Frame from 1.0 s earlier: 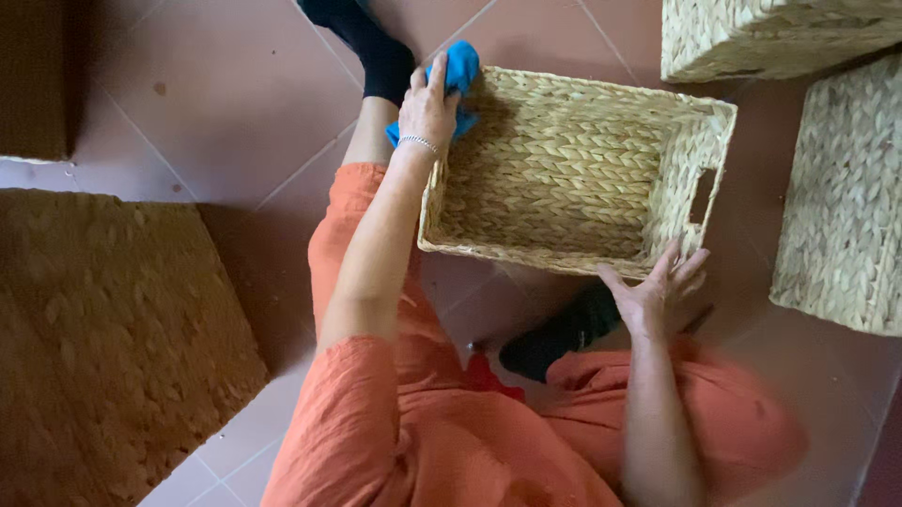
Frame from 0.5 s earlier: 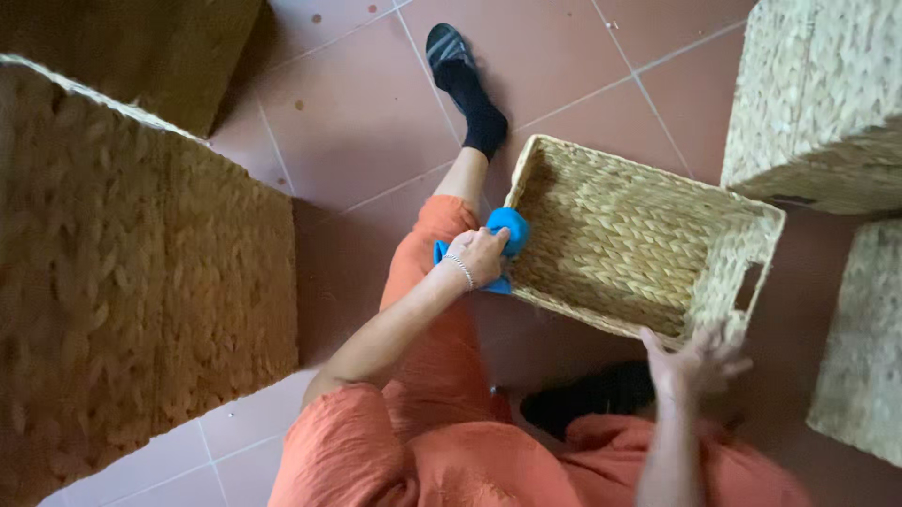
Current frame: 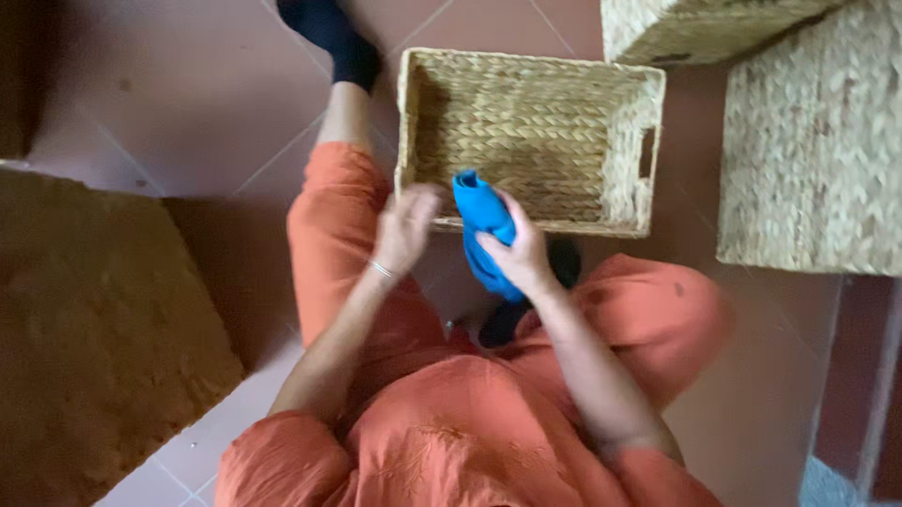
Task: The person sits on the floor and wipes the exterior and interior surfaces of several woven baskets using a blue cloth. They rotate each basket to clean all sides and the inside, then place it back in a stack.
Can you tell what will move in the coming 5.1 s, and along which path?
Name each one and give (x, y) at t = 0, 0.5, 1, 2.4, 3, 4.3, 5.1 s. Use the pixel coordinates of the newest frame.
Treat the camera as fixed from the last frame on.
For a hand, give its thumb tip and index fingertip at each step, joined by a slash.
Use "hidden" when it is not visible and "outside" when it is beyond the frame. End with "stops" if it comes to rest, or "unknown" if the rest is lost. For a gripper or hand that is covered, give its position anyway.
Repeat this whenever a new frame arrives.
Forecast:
blue cloth: (486, 228) (503, 232) (700, 173) (600, 102) (687, 105) (475, 151) (507, 133)
rectangular woven basket: (528, 144) (523, 150) (526, 148) (557, 155) (551, 160) (555, 159) (561, 153)
left hand: (434, 194)/(438, 182) (418, 170)/(404, 162) (426, 129)/(410, 114) (441, 221)/(413, 146) (444, 221)/(417, 148) (432, 240)/(416, 176) (434, 223)/(416, 159)
right hand: (464, 223)/(491, 172) (528, 248)/(501, 221) (694, 160)/(730, 146) (563, 123)/(597, 70) (670, 104)/(701, 90) (483, 185)/(499, 156) (516, 164)/(526, 142)

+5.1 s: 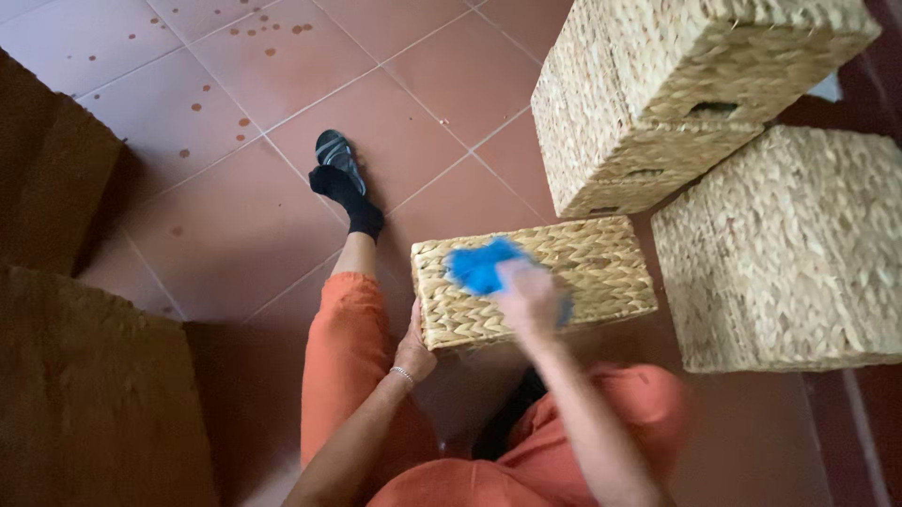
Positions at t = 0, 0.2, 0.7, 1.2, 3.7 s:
blue cloth: (490, 269) (638, 256) (416, 308) (568, 251) (425, 290)
left hand: (432, 349)/(417, 295) (441, 339)/(420, 285) (443, 340)/(433, 306) (456, 331)/(420, 276) (430, 348)/(415, 293)
right hand: (499, 292)/(505, 274) (610, 261)/(645, 246) (440, 332)/(435, 297) (540, 271)/(569, 249) (425, 324)/(441, 287)

